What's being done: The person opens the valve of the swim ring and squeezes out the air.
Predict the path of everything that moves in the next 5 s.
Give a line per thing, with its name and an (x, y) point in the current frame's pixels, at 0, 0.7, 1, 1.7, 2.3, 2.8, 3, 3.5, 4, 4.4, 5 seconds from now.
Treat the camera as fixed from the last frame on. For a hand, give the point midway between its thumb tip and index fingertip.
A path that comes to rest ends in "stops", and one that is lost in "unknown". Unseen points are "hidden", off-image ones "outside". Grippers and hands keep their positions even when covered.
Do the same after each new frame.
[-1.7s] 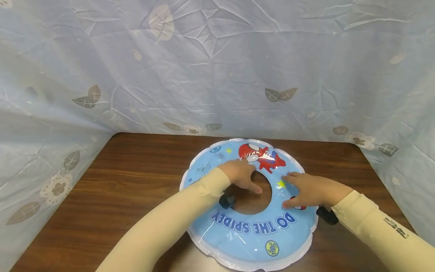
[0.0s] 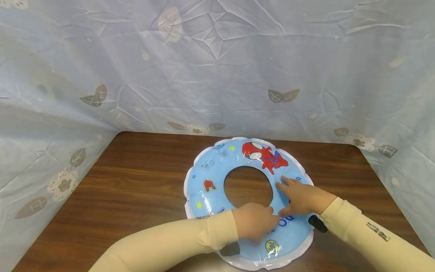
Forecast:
left hand: (266, 230) (245, 231) (246, 232) (226, 195) (214, 188) (215, 191) (216, 189) (216, 187) (218, 189) (219, 191) (221, 193)
right hand: (275, 199) (280, 198) (278, 199) (280, 199) (280, 197) (280, 197) (281, 195) (284, 195) (282, 198) (280, 196) (277, 197)

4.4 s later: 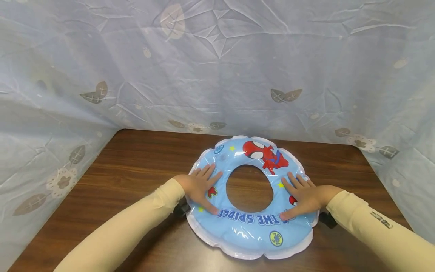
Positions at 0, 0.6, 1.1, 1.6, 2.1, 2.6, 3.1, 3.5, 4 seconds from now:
left hand: (220, 191) (221, 192) (222, 192) (227, 179) (242, 160) (257, 172) (256, 179) (239, 207) unknown
right hand: (281, 196) (278, 197) (277, 197) (275, 183) (263, 170) (261, 175) (263, 178) (267, 206) (267, 211)

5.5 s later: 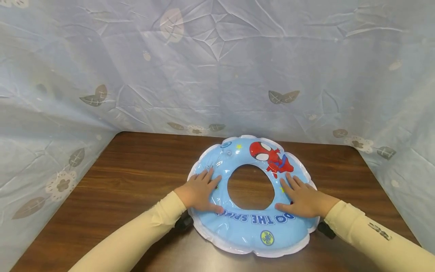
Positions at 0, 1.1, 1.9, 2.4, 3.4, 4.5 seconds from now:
left hand: (221, 192) (231, 202) (228, 170) (233, 169) (232, 171) (233, 174)
right hand: (277, 193) (275, 206) (263, 173) (239, 160) (239, 163) (261, 173)

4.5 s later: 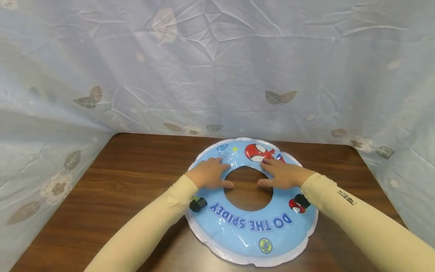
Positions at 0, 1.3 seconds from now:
left hand: (230, 175) (219, 183)
right hand: (259, 174) (274, 191)

